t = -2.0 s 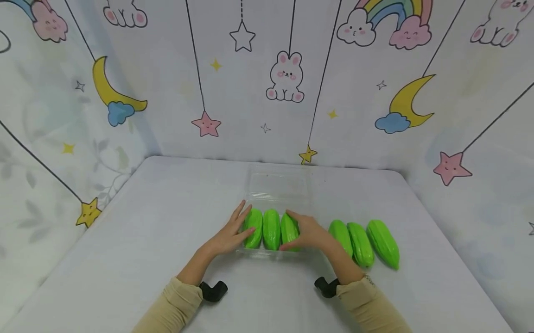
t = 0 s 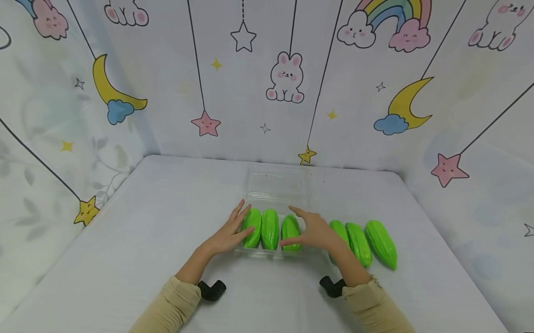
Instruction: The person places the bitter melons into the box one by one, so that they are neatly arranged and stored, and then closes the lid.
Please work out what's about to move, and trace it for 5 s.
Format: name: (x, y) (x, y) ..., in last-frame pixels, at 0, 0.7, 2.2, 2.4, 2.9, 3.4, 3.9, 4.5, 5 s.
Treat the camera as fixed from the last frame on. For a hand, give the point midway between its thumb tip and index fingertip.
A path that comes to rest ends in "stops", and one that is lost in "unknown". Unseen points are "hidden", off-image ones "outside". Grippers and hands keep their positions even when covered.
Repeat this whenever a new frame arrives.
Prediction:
right hand: (286, 226) (295, 222) (340, 219) (346, 219) (357, 223) (367, 226) (375, 230) (376, 236) (379, 238)

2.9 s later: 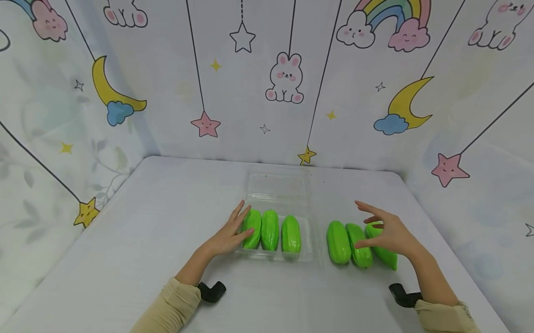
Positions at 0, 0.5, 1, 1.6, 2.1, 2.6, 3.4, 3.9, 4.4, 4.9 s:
green bitter melon: (381, 246) (381, 246) (381, 246) (384, 244) (385, 244) (382, 242) (371, 227) (353, 225) (338, 226) (325, 224)
right hand: (357, 224) (367, 227) (375, 230) (377, 236) (379, 238) (380, 237) (371, 224) (352, 223) (339, 224) (325, 223)

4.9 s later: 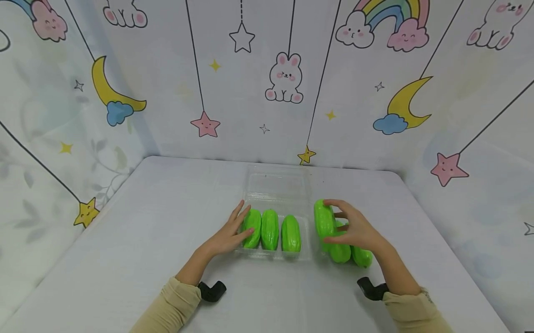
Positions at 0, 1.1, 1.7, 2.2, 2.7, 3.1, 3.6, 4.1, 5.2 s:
green bitter melon: (325, 223) (309, 225) (307, 228) stops
right hand: (325, 222) (306, 226) (302, 231) (302, 231) (302, 227) (305, 223) (315, 221) (326, 221) (354, 226)

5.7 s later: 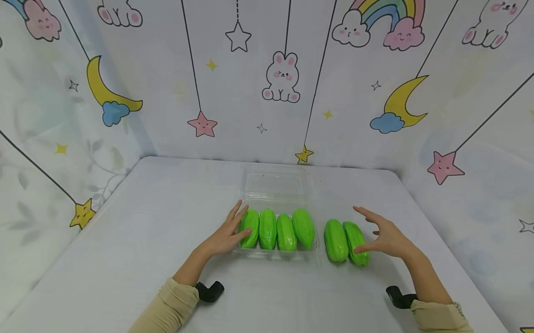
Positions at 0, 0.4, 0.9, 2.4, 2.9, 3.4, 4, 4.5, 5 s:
green bitter melon: (356, 243) (356, 243) (356, 242) (360, 239) (356, 231) (341, 228) (320, 225) (311, 222) (299, 220)
right hand: (356, 230) (357, 234) (357, 239) (360, 238) (355, 231) (340, 228) (318, 225) (309, 221) (295, 219)

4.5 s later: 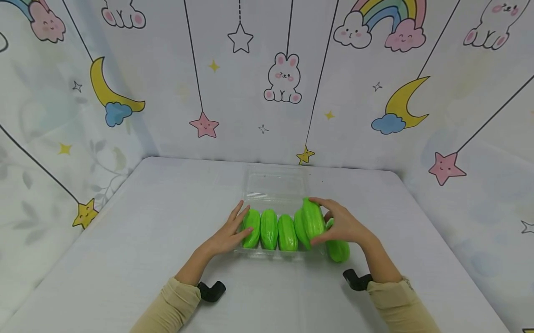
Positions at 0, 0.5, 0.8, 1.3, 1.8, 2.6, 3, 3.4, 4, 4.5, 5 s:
green bitter melon: (313, 222) (301, 220) (287, 222) (273, 223) (263, 226) stops
right hand: (311, 221) (296, 219) (284, 220) (269, 223) (257, 223) (254, 223) (261, 221) (267, 220) (284, 219) (300, 220) (315, 221)

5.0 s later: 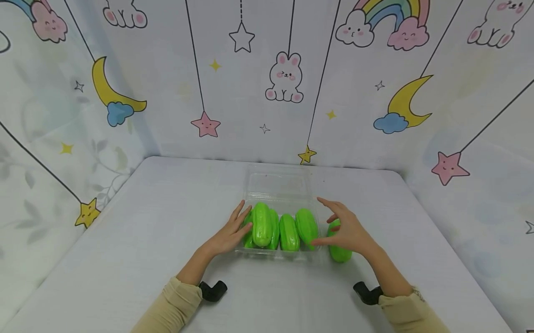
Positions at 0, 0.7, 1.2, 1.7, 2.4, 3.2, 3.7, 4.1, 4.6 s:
green bitter melon: (340, 246) (340, 246) (340, 246) (340, 246) (340, 241) (342, 238) (342, 231) (336, 226) (325, 222)
right hand: (316, 221) (331, 225) (334, 226) (336, 230) (336, 240) (338, 235) (339, 229) (333, 225) (321, 220)

